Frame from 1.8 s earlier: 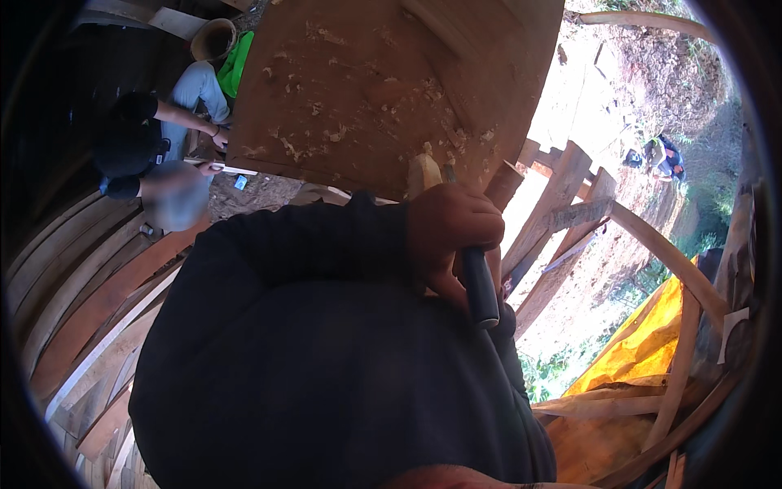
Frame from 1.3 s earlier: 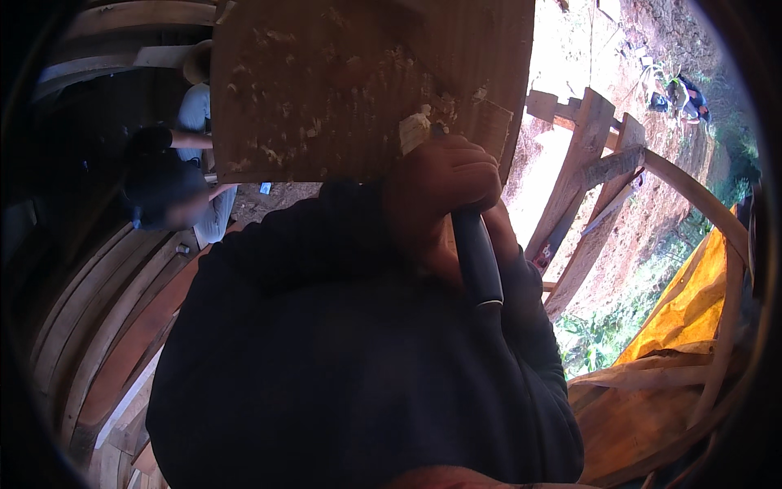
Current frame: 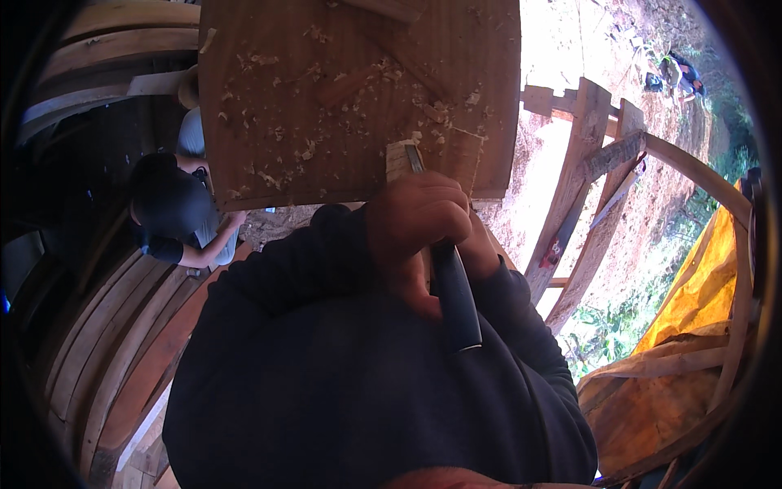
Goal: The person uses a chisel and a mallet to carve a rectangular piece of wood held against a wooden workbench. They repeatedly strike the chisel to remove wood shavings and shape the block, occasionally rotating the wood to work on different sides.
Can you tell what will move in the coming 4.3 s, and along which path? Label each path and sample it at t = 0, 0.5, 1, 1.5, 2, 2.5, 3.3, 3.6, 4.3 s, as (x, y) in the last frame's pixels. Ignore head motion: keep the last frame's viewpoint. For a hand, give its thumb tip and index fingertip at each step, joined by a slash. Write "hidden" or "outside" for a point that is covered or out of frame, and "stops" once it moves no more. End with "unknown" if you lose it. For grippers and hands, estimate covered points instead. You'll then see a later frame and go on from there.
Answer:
chisel with dark blue handle: (445, 259) (469, 259) (475, 254) (502, 240) (510, 233) (514, 226) (492, 253) (475, 255) (479, 246)
wooden block mallet: (461, 165) (464, 160) (498, 171) (565, 349) (578, 337) (598, 305) (570, 197) (514, 186) (482, 156)
left hand: (448, 326)/(453, 239) (473, 303)/(482, 239) (481, 290)/(485, 239) (502, 268)/(500, 228) (511, 260)/(505, 217) (512, 253)/(508, 212) (497, 286)/(495, 231) (481, 290)/(477, 240) (478, 292)/(484, 233)
right hand: (433, 226)/(424, 195) (431, 221)/(418, 199) (463, 224)/(460, 204) (523, 345)/(591, 286) (522, 335)/(585, 272) (561, 314)/(590, 265) (549, 219)/(528, 205) (483, 214)/(466, 212) (469, 222)/(452, 216)

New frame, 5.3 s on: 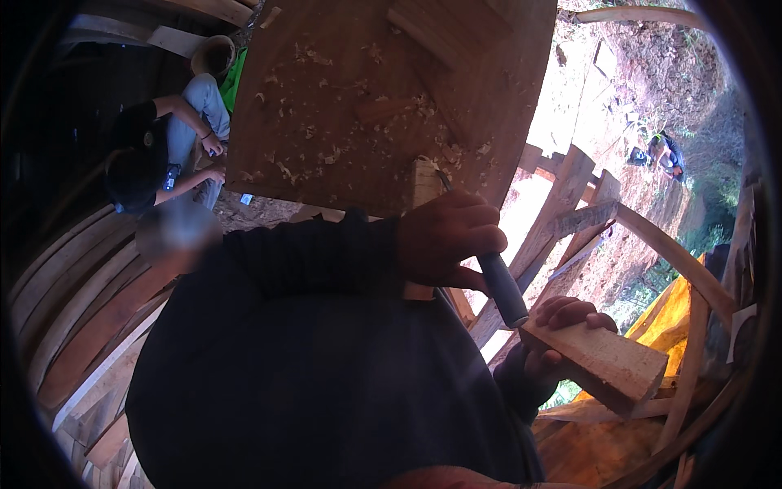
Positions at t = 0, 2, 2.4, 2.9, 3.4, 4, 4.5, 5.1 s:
chisel with dark blue handle: (490, 260) (492, 254) (490, 252) (490, 260) (471, 258) (477, 267) (475, 268) (480, 261)
wooden block mallet: (596, 361) (539, 329) (548, 317) (585, 281) (486, 209) (564, 314) (552, 321) (542, 296)
left hand: (488, 295)/(494, 251) (490, 285)/(489, 243) (491, 283)/(489, 240) (487, 290)/(491, 246) (474, 297)/(477, 248) (472, 299)/(477, 254) (471, 292)/(477, 253) (476, 289)/(482, 247)
right hand: (536, 338)/(581, 302) (492, 312)/(547, 284) (504, 314)/(543, 285) (540, 287)/(543, 262) (449, 245)/(449, 226) (509, 317)/(530, 277) (498, 326)/(527, 289) (487, 307)/(517, 273)

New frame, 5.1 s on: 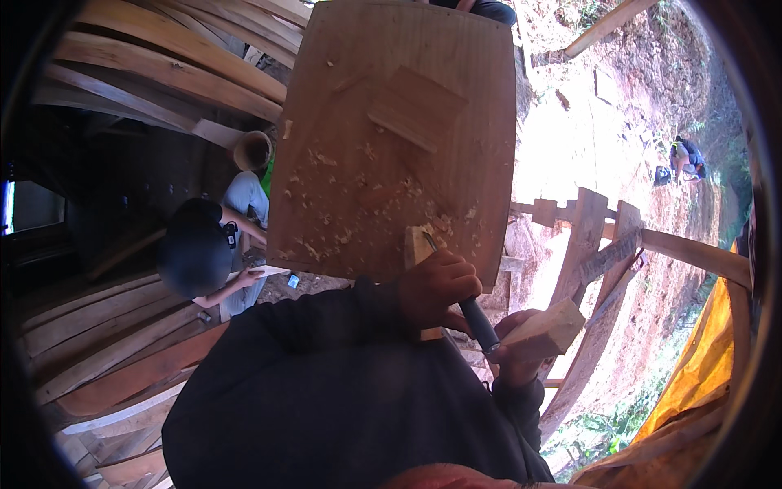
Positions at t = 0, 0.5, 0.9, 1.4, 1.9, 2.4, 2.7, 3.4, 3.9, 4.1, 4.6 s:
chisel with dark blue handle: (469, 308) (470, 302) (474, 304) (472, 301) (472, 306) (474, 302) (476, 299) (462, 284) (357, 230) (355, 210) (334, 207)
wooden block mallet: (541, 334) (542, 336) (501, 366) (572, 353) (576, 345) (561, 336) (538, 343) (503, 293) (439, 274) (438, 266) (436, 263)
carved wood piece with tapered end: (419, 251) (419, 252) (420, 253) (417, 253) (416, 253) (415, 252) (418, 251) (414, 247) (405, 288) (403, 285) (389, 283)
left hand: (470, 333)/(469, 296) (476, 333)/(471, 293) (475, 336)/(472, 294) (476, 331)/(471, 290) (474, 332)/(471, 296) (478, 329)/(472, 292) (481, 327)/(472, 288) (474, 314)/(462, 272) (339, 257)/(387, 222) (334, 224)/(380, 208) (313, 218)/(358, 206)
right hand: (486, 350)/(516, 317) (493, 345)/(515, 322) (486, 382)/(513, 347) (494, 370)/(519, 334) (542, 386)/(561, 325) (504, 370)/(542, 323) (511, 345)/(535, 331) (481, 306)/(486, 294) (418, 312)/(434, 278) (415, 305)/(435, 271) (414, 286)/(424, 273)

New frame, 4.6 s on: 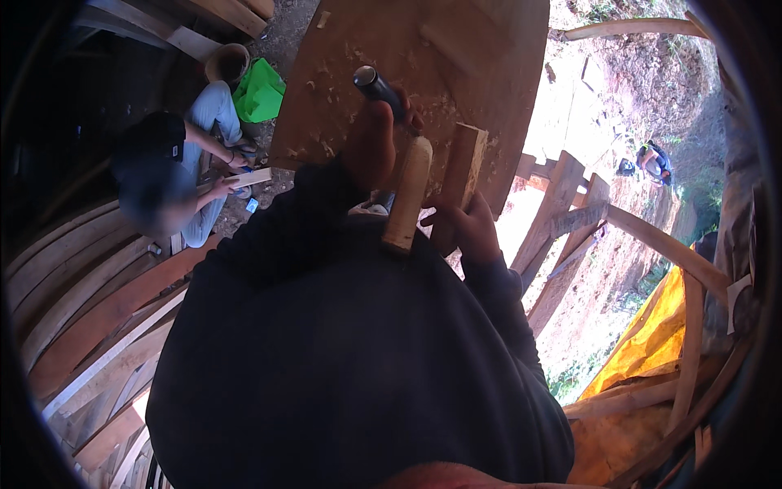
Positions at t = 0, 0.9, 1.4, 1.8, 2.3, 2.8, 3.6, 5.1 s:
chisel with dark blue handle: (389, 99) (424, 141) (451, 216) (473, 219) (472, 200) (477, 189) (491, 188) (479, 189)
wooden block mallet: (459, 181) (449, 188) (459, 176) (461, 159) (464, 156) (518, 192) (639, 303) (611, 274)
carved wood piece with tapered end: (407, 196) (422, 207) (419, 163) (421, 172) (420, 173) (425, 250) stops
left hand: (371, 103)/(407, 106) (409, 169)/(442, 140) (466, 240)/(463, 200) (484, 253)/(479, 207) (483, 223)/(476, 188) (476, 200)/(465, 176) (499, 212)/(478, 180) (483, 219)/(463, 180)
right hand: (438, 201)/(441, 191) (432, 215)/(423, 200) (431, 214)/(425, 198) (428, 213)/(427, 194) (429, 215)/(432, 195) (428, 216)/(437, 194) (642, 321)/(643, 259) (515, 251)/(555, 211)

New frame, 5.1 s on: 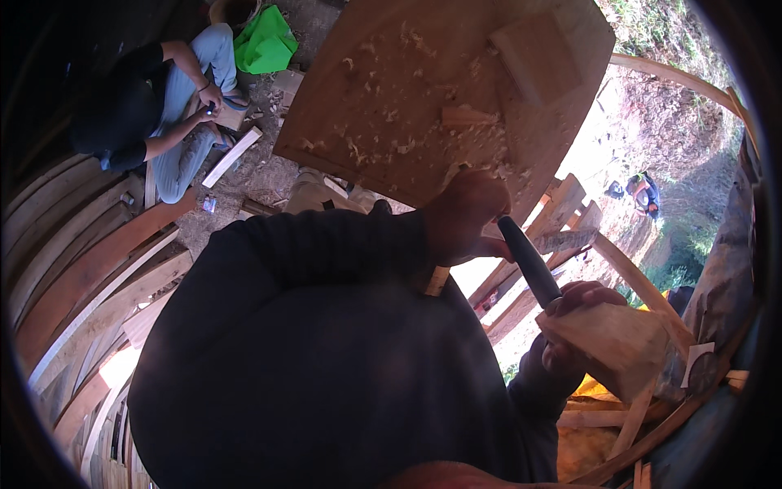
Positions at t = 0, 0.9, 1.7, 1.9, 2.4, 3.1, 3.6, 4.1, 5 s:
chisel with dark blue handle: (511, 232) (480, 215) (521, 192) (520, 175) (505, 159) (480, 225) (481, 242) (505, 146) (497, 140)
wooden block mallet: (607, 346) (489, 226) (472, 217) (474, 217) (498, 214) (501, 207) (501, 233) (481, 227) (493, 233)
carved wood piece with tapered end: (436, 279) (428, 268) (438, 227) (441, 229) (468, 230) (467, 235) (457, 242) (447, 225) (459, 233)
left hand: (507, 264)/(497, 219) (494, 244)/(489, 204) (536, 219)/(511, 201) (530, 202)/(507, 193) (518, 189)/(498, 181) (465, 237)/(496, 218) (467, 237)/(482, 234) (488, 179)/(499, 157) (519, 166)/(533, 165)
right hand: (526, 298)/(576, 273) (456, 248)/(455, 234) (452, 243)/(442, 222) (457, 242)/(441, 225) (491, 236)/(458, 222) (488, 242)/(453, 225) (462, 256)/(458, 233) (463, 246)/(445, 229) (481, 252)/(457, 233)

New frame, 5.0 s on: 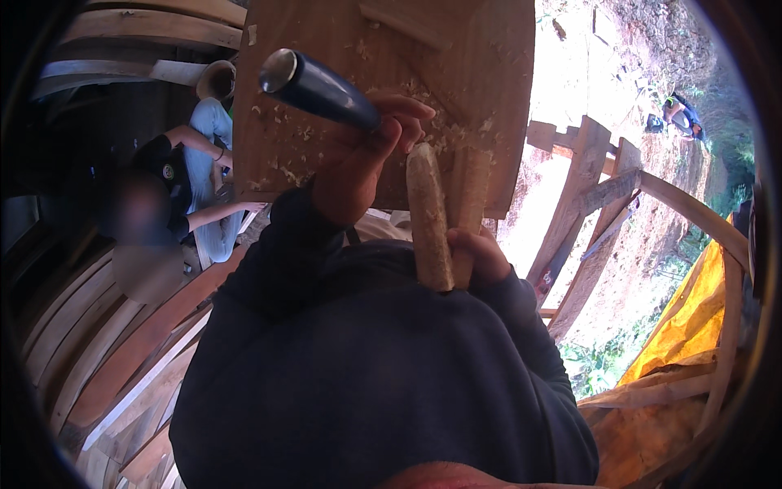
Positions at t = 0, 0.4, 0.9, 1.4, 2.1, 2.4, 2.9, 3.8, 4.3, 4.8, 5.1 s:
chisel with dark blue handle: (354, 110) (470, 232) (481, 236) (496, 229) (497, 219) (495, 216) (492, 218) (495, 220) (514, 222) (494, 233) (483, 227)
wooden block mallet: (469, 205) (475, 161) (494, 170) (562, 217) (605, 350) (627, 357) (604, 364) (637, 312) (592, 238) (601, 241) (599, 243)
carved wood piece with tapered end: (429, 218) (441, 250) (459, 271) (446, 266) (448, 264) (451, 264) (458, 261) (460, 260) (458, 254) (451, 259) (445, 255)
left hand: (393, 121)/(426, 111) (470, 227)/(458, 213) (477, 236)/(465, 219) (487, 231)/(472, 214) (488, 221)/(470, 204) (487, 218)/(471, 201) (500, 214)/(465, 206) (503, 206)/(480, 203) (520, 221)/(495, 208) (509, 222)/(481, 214) (504, 218)/(469, 209)
right hand: (455, 231)/(433, 219) (459, 228)/(443, 214) (474, 241)/(458, 229) (533, 248)/(521, 221) (552, 345)/(582, 279) (549, 333)/(587, 271) (542, 384)/(590, 303) (577, 354)/(611, 258) (587, 255)/(569, 240) (599, 252)/(574, 237) (597, 272)/(575, 238)

